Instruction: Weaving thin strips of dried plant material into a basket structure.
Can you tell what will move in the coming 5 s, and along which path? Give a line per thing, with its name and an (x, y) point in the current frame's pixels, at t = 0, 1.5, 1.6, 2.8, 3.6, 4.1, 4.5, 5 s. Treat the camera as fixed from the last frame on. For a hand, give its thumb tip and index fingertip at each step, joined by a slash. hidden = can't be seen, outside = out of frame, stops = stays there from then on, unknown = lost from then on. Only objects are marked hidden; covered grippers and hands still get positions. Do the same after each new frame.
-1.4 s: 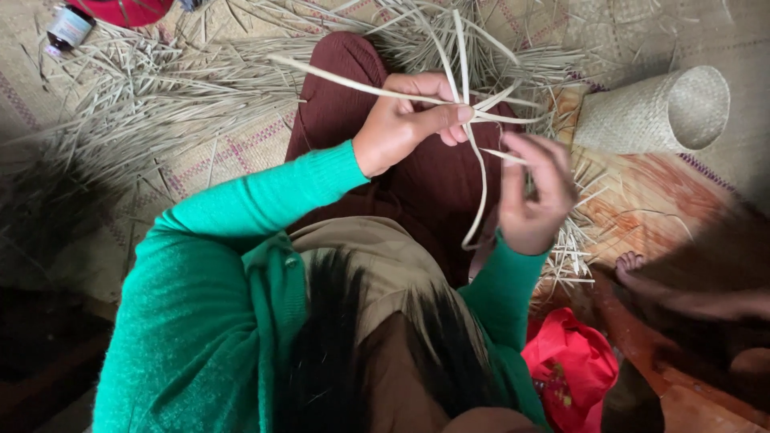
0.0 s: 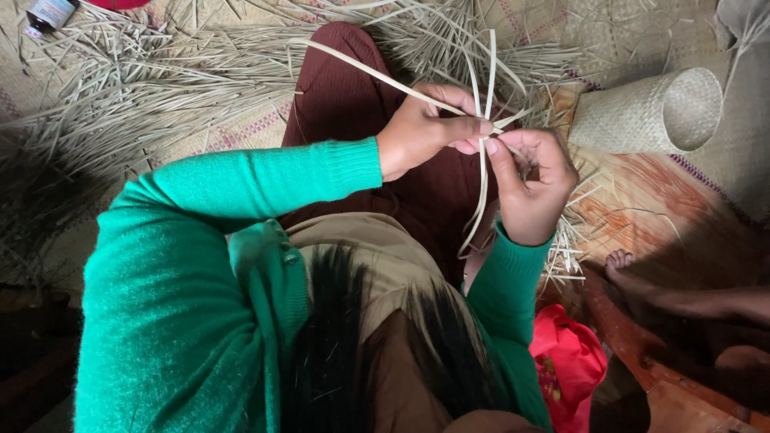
small weaving of pale plant strips: (488, 127) (473, 132) (474, 131) (487, 119) (481, 109) (483, 112) (489, 112) (495, 114)
left hand: (484, 131)/(482, 131) (468, 137)/(469, 136) (471, 134)/(465, 137) (481, 116)/(488, 120) (468, 103)/(477, 102) (471, 106)/(479, 108) (475, 108)/(486, 106) (484, 110)/(491, 113)

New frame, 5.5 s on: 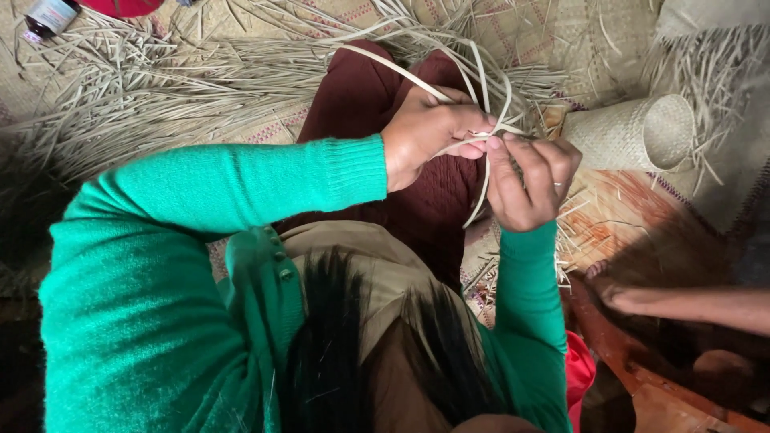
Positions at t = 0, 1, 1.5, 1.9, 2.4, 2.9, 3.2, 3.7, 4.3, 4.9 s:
small weaving of pale plant strips: (494, 129) (488, 129) (488, 133) (489, 134) (489, 129) (509, 112) (551, 86) (591, 62) outside outside
left hand: (491, 122)/(485, 128) (486, 122)/(483, 127) (487, 126)/(484, 134) (486, 128)/(483, 135) (485, 125)/(480, 132) (499, 112)/(494, 109) (547, 86)/(542, 85) (582, 63)/(579, 63) outside outside
right hand: (492, 136)/(488, 141) (484, 133)/(489, 134) (482, 138)/(489, 141) (476, 140)/(490, 142) (482, 141)/(496, 136) (501, 120)/(514, 136) (543, 94)/(564, 106) (580, 78)/(603, 84) (584, 29)/(633, 24) (613, 48)/(645, 1)

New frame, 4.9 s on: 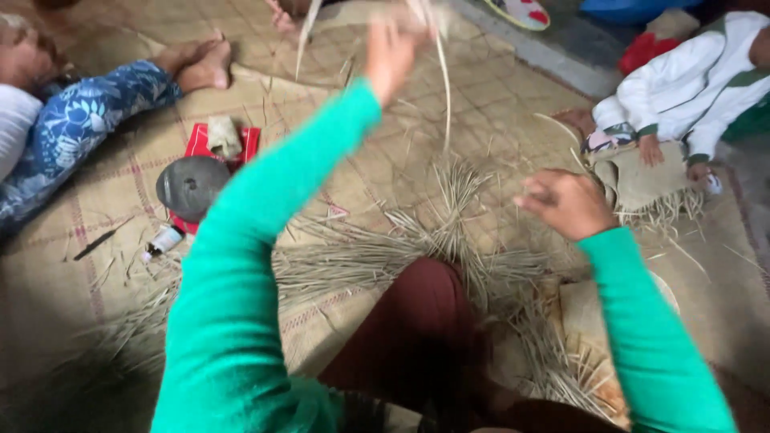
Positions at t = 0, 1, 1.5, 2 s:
small weaving of pale plant strips: (423, 17) (469, 188) (460, 224) (461, 231)
left hand: (418, 32)/(411, 9) (464, 193)/(460, 194) (457, 228)/(455, 224) (456, 236)/(457, 232)
right hand: (520, 203)/(531, 179) (453, 357)/(453, 352) (505, 394)/(484, 382) (466, 238)/(473, 229)

